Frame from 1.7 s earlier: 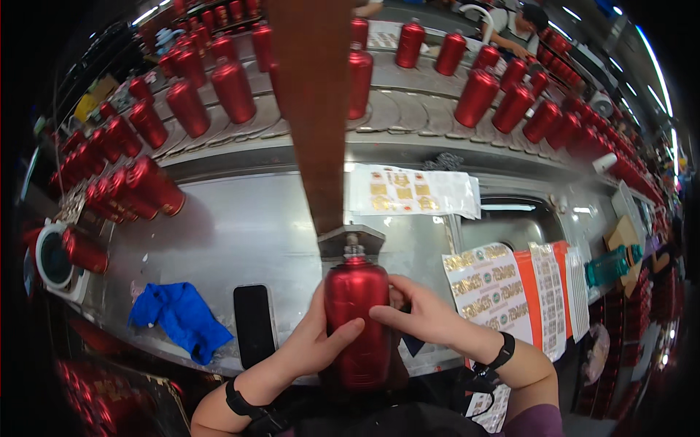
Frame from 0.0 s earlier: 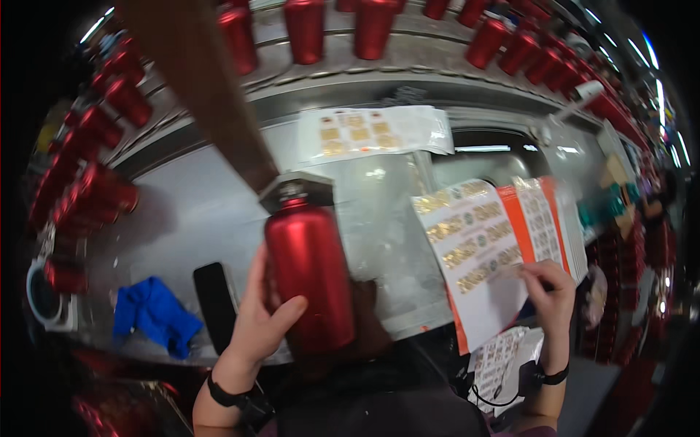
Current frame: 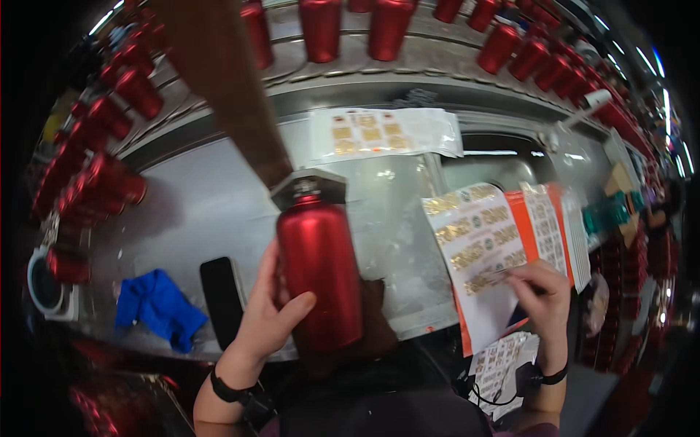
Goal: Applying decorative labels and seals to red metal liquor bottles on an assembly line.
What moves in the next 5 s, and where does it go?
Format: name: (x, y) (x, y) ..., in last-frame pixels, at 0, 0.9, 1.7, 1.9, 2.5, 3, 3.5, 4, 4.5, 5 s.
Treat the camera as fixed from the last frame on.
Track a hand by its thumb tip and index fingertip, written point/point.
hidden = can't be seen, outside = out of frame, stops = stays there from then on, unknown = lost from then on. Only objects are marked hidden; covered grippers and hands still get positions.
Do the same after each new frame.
gold decal with square seal and script: (494, 273) (304, 282) (320, 286) (319, 285) (312, 278) (317, 280) (319, 283) (316, 287) (320, 281) (324, 290)
dark blue squeegee card: (518, 314) (382, 279) (372, 292) (372, 283) (378, 300) (374, 300) (374, 301) (375, 293) (377, 301) (374, 294)
left hand: (308, 298)/(278, 233) (303, 281)/(287, 220) (307, 274)/(287, 225) (307, 274)/(290, 226) (309, 268)/(296, 226) (307, 234)/(302, 220) (304, 252)/(294, 223) (281, 243)/(296, 222) (311, 276)/(289, 228) (300, 247)/(298, 224)
right hand: (518, 284)/(517, 277) (333, 265)/(326, 254) (320, 263)/(319, 241) (324, 250)/(328, 217) (326, 272)/(326, 210) (319, 266)/(311, 212) (322, 274)/(311, 212) (324, 256)/(315, 211) (324, 275)/(318, 213) (321, 254)/(307, 215)

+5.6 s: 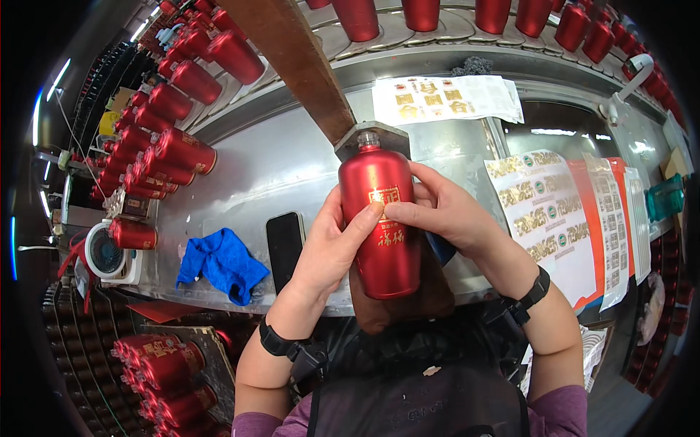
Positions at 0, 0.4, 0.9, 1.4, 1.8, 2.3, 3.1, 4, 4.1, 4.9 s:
gold decal with square seal and script: (387, 216) (389, 218) (384, 217) (384, 219) (385, 223) (383, 226) (383, 226) (385, 225) (385, 225) (392, 230)
left hand: (374, 202)/(371, 179) (373, 195)/(375, 180) (386, 229)/(356, 172) (389, 210)/(368, 172) (383, 193)/(369, 172) (376, 185)/(371, 172) (372, 210)/(347, 167) (360, 197)/(348, 166) (359, 197)/(346, 167) (374, 210)/(343, 170)
right hand: (390, 206)/(382, 168) (393, 200)/(385, 168) (433, 250)/(429, 211) (431, 243)/(429, 213) (433, 239)/(433, 213) (437, 234)/(436, 208) (388, 202)/(399, 169) (390, 199)/(398, 172) (391, 197)/(398, 171) (396, 209)/(404, 170)

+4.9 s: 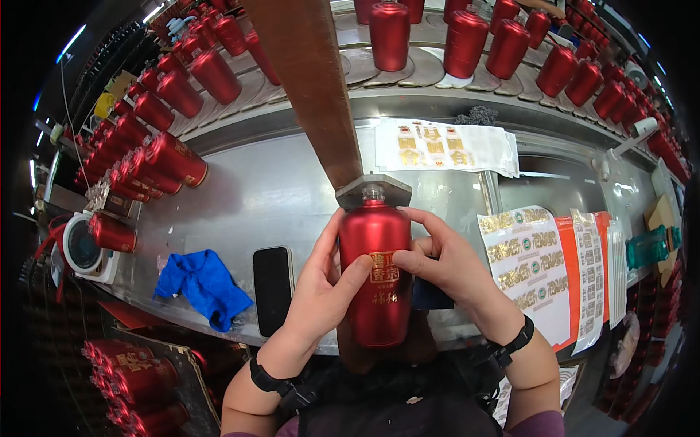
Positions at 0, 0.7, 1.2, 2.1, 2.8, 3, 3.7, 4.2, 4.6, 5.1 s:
gold decal with square seal and script: (384, 277) (391, 278) (395, 270) (396, 267) (395, 266) (397, 266) (383, 271) stops
dark blue squeegee card: (431, 293) (445, 273) (417, 322) (418, 323) (418, 321) (422, 319) (433, 283) (422, 282) (424, 248) (440, 196)
left hand: (370, 258)/(340, 211) (371, 260)/(344, 213) (384, 266)/(346, 210) (384, 264)/(350, 209) (384, 263)/(349, 210) (393, 271)/(347, 212) (376, 254)/(342, 207) (371, 249)/(340, 204) (376, 275)/(333, 208) (384, 357)/(327, 244)
right hand: (392, 260)/(399, 217) (445, 262)/(440, 239) (412, 330)/(418, 298) (413, 328)/(418, 299) (413, 328)/(417, 299) (420, 324)/(424, 295) (398, 250)/(407, 220) (385, 255)/(398, 216) (417, 245)/(409, 215) (424, 217)/(424, 203)

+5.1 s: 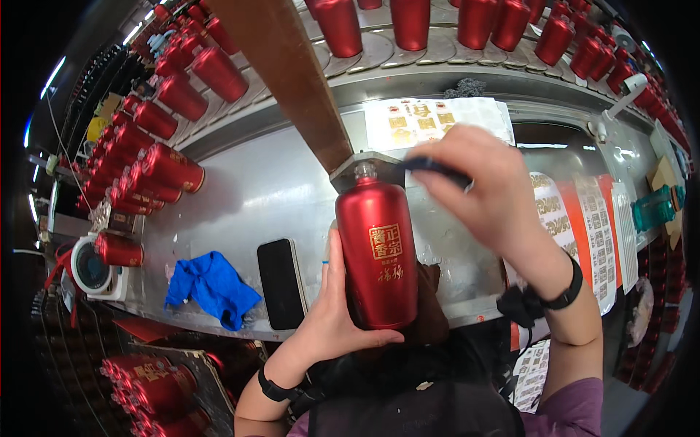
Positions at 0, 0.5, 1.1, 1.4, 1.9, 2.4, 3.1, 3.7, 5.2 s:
red metal liquor bottle: (377, 251) (379, 252) (376, 254) (373, 252) (374, 254) (370, 256) (345, 256) (340, 249) (323, 252)
gold decal with square seal and script: (387, 252) (390, 251) (382, 250) (374, 245) hidden hidden hidden hidden hidden
dark blue squeegee card: (435, 170) (425, 207) (413, 248) (500, 166) (469, 123) (469, 116) (408, 288) (386, 257) (378, 248)
gold decal with two large characters: (446, 120) (446, 120) (446, 120) (446, 120) (445, 127) (434, 99) (337, 325) (337, 244) (318, 244)
left hand: (398, 340)/(330, 231) (401, 334)/(331, 230) (401, 332)/(341, 247) (401, 315)/(394, 265) (390, 319)/(331, 252) (384, 319)/(326, 245) (378, 340)/(305, 232) (344, 256)/(303, 203) (340, 268)/(293, 206)
right hand: (422, 193)/(421, 178) (416, 236)/(405, 220) (425, 250)/(420, 231) (500, 161)/(493, 146) (439, 112)/(449, 103) (442, 98)/(448, 94) (359, 284)/(363, 276) (356, 228)/(359, 217) (328, 224)/(338, 214)

